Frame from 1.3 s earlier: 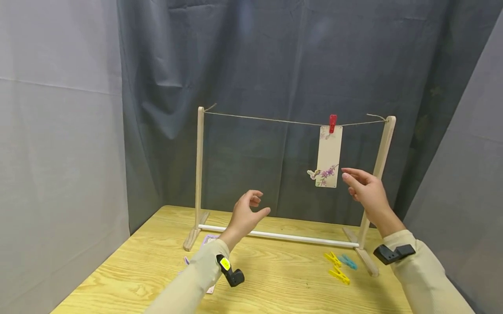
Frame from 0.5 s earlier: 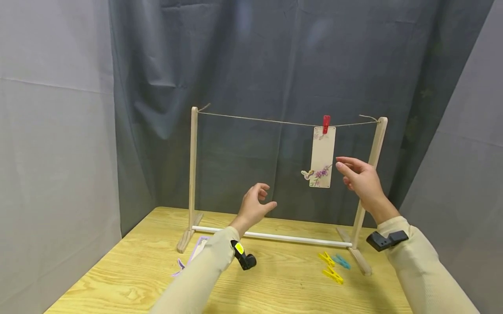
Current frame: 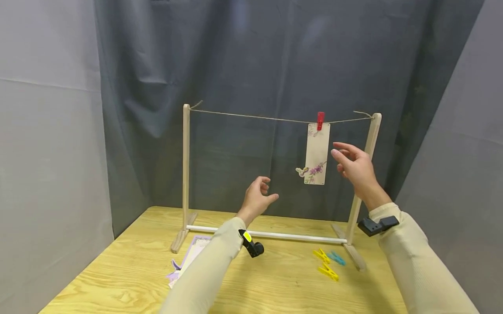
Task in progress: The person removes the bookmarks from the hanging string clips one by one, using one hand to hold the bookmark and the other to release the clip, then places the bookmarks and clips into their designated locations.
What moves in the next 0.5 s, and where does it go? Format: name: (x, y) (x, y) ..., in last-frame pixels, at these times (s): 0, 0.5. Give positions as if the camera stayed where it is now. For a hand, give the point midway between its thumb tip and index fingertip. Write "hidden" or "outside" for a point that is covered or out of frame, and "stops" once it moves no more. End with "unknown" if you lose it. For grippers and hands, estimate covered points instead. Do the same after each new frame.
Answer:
left hand: (281, 187) (291, 185)

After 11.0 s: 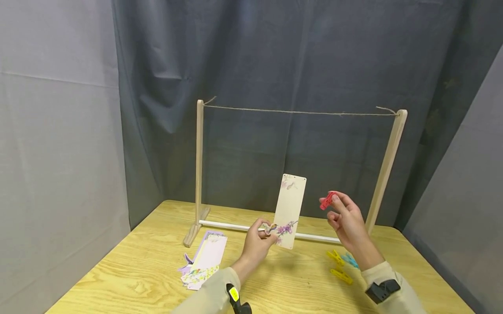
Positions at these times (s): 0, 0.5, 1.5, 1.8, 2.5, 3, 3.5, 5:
cream bookmark with purple flowers and butterfly: (288, 211) (292, 229) (263, 234) (254, 234) (220, 234) (218, 242) (216, 242) (214, 260)
red clothespin: (328, 201) (326, 209) (339, 232) (340, 242) (361, 257) (362, 261) (362, 263) (362, 268)
left hand: (282, 230) (282, 245) (256, 252) (247, 251) (215, 253) (211, 261) (210, 261) (209, 270)
right hand: (336, 194) (335, 201) (343, 224) (344, 232) (362, 245) (362, 249) (362, 250) (360, 254)

